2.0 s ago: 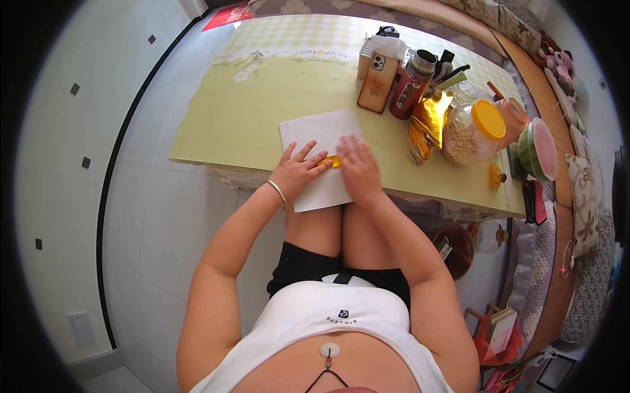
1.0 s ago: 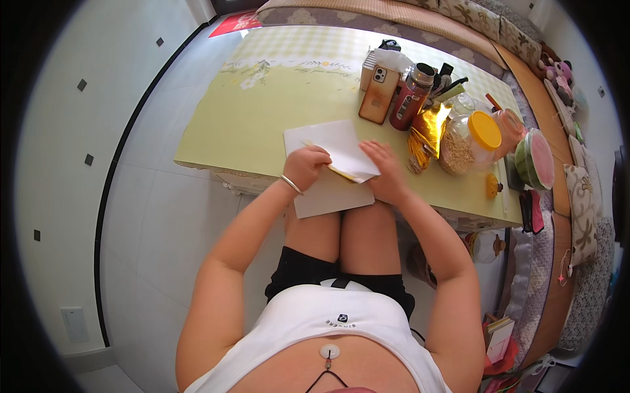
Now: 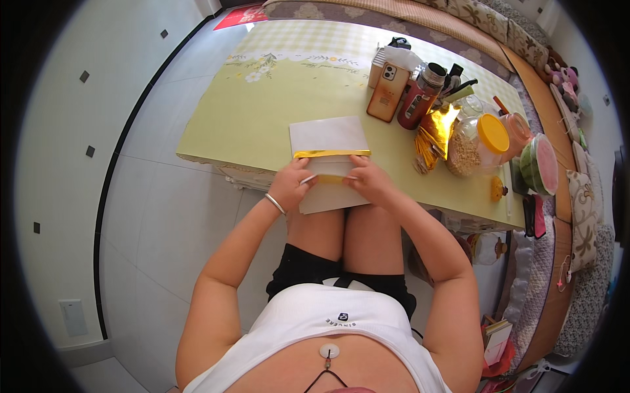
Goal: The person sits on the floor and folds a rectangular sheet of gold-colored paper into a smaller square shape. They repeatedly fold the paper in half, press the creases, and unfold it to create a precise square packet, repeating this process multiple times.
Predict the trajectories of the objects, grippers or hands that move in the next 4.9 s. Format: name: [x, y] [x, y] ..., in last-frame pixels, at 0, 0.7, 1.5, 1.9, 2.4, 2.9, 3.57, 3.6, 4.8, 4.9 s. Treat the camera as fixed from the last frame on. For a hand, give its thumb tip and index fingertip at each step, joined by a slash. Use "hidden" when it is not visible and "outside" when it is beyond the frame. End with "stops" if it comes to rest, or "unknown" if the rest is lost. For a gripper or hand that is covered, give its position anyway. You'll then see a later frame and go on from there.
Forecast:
gold foil paper sheet: [332, 165] [337, 162] [336, 162] [336, 164] [329, 151] [325, 151] [327, 151] [328, 151] [329, 158] [330, 158]
left hand: [311, 180]/[311, 175] [328, 171]/[320, 149] [340, 197]/[340, 163] [326, 196]/[324, 160] [328, 177]/[331, 167] [334, 170]/[327, 172] [330, 171]/[323, 171] [329, 171]/[322, 171] [307, 170]/[302, 172] [307, 170]/[302, 172]
right hand: [346, 180]/[349, 177] [359, 164]/[364, 164] [364, 161]/[370, 152] [355, 189]/[356, 165] [351, 177]/[351, 174] [354, 164]/[356, 151] [330, 200]/[336, 164] [330, 201]/[334, 166] [333, 172]/[338, 171] [333, 172]/[336, 168]

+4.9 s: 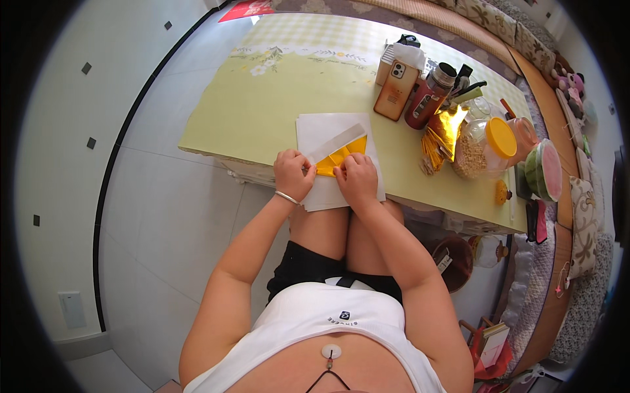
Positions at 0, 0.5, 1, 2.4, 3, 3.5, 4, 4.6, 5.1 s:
gold foil paper sheet: [336, 155] [336, 155] [343, 158] [334, 145] [382, 154] [448, 129] stops
gold foil paper sheet: hidden hidden hidden [339, 142] [339, 142] [339, 142] [339, 142] [338, 161] [339, 164]
left hand: [312, 167]/[306, 168] [322, 180]/[321, 174] [327, 163]/[321, 155] [297, 153]/[297, 148] [345, 162]/[342, 161] [433, 143]/[433, 144] [437, 134]/[433, 139] [316, 179]/[312, 168] [308, 172]/[306, 166]
right hand: [338, 169]/[341, 165] [344, 173]/[336, 159] [356, 145]/[352, 133] [368, 147]/[365, 144] [415, 159]/[418, 152] [436, 181]/[432, 177] [408, 178]/[405, 173] [368, 201]/[363, 188] [372, 170]/[373, 165]

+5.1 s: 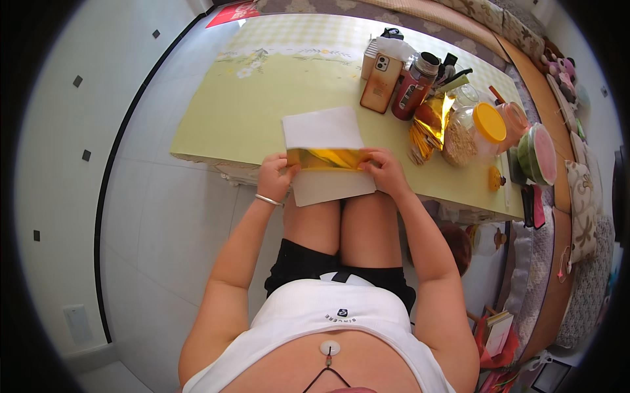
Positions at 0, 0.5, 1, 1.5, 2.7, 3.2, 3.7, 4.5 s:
gold foil paper sheet: [327, 160] [322, 148] [322, 147] [324, 148] [322, 150] [325, 150] [324, 148] [325, 156]
left hand: [298, 170]/[295, 164] [294, 157]/[287, 163] [294, 157]/[287, 162] [302, 158]/[311, 145] [297, 179]/[293, 146] [297, 158]/[292, 140] [296, 143]/[293, 141] [296, 148]/[295, 154]
right hand: [360, 164]/[361, 158] [352, 141]/[361, 150] [350, 141]/[361, 148] [351, 142]/[359, 146] [340, 179]/[354, 147] [353, 146]/[366, 131] [351, 144]/[362, 132] [358, 150]/[358, 156]

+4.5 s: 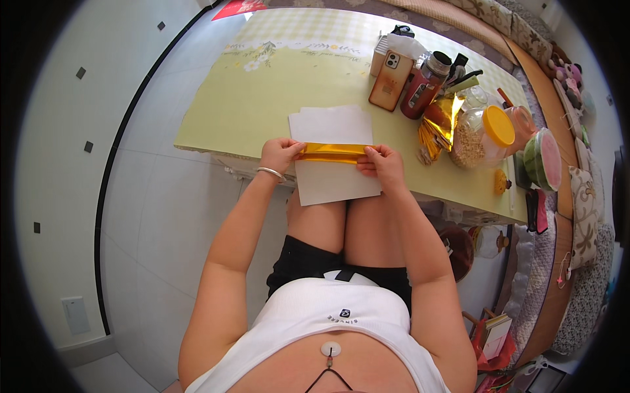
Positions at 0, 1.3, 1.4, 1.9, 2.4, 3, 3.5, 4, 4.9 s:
gold foil paper sheet: [333, 152] [326, 159] [324, 159] [329, 161] [338, 151] [334, 149] [324, 150] [315, 143] [317, 138]
left hand: [303, 143]/[301, 149] [305, 153]/[299, 149] [314, 162]/[311, 147] [309, 170]/[304, 153] [323, 157]/[330, 155] [331, 185]/[331, 175] [301, 160]/[299, 159] [294, 145]/[286, 140] [335, 178]/[327, 142]
right hand: [366, 147]/[366, 154] [328, 183]/[329, 158] [326, 186]/[329, 158] [364, 175]/[361, 161] [358, 177]/[359, 146] [349, 181]/[351, 183] [347, 154]/[353, 154] [333, 129]/[344, 130] [327, 137]/[333, 119]

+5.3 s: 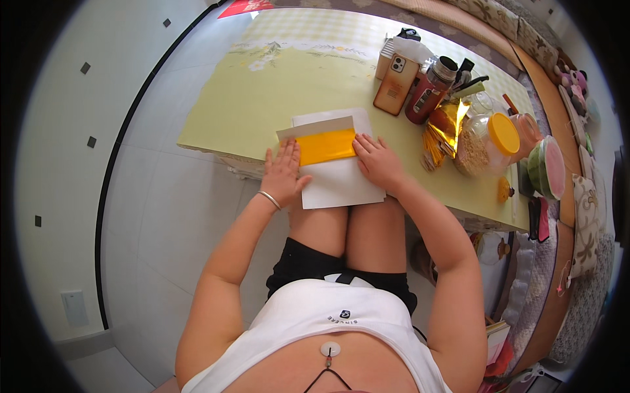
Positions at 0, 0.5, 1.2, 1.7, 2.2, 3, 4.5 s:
gold foil paper sheet: [323, 142] [322, 132] [330, 140] [336, 137] [338, 139] [336, 136] [343, 148]
left hand: [309, 176]/[295, 143] [313, 162]/[311, 137] [338, 162]/[332, 163] [342, 158]/[335, 157] [339, 156]/[330, 158] [338, 152]/[331, 155] [318, 165]/[322, 159]
right hand: [358, 159]/[355, 140] [352, 150]/[346, 138] [357, 161]/[359, 145] [354, 172]/[361, 156] [364, 163]/[370, 166] [331, 186]/[344, 154] [359, 168]/[360, 164]

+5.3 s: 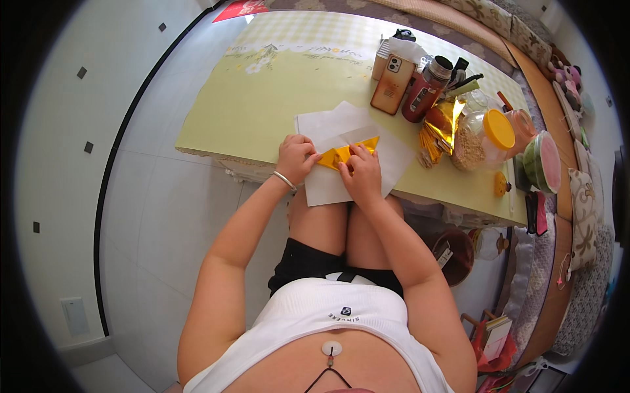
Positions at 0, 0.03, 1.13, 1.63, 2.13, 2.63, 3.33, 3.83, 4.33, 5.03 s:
left hand: [317, 156]/[312, 155] [318, 155]/[312, 155] [320, 156]/[314, 155] [322, 155]/[319, 150] [334, 158]/[330, 145] [332, 158]/[323, 136] [341, 167]/[344, 155] [334, 155]/[324, 138] [336, 154]/[334, 146] [329, 175]/[323, 155]
right hand: [341, 164]/[349, 166] [342, 164]/[349, 165] [340, 163]/[340, 150] [344, 166]/[340, 152] [367, 146]/[363, 140] [355, 142]/[342, 130] [364, 155]/[357, 146] [360, 142]/[346, 124] [352, 144]/[349, 143] [367, 160]/[361, 142]

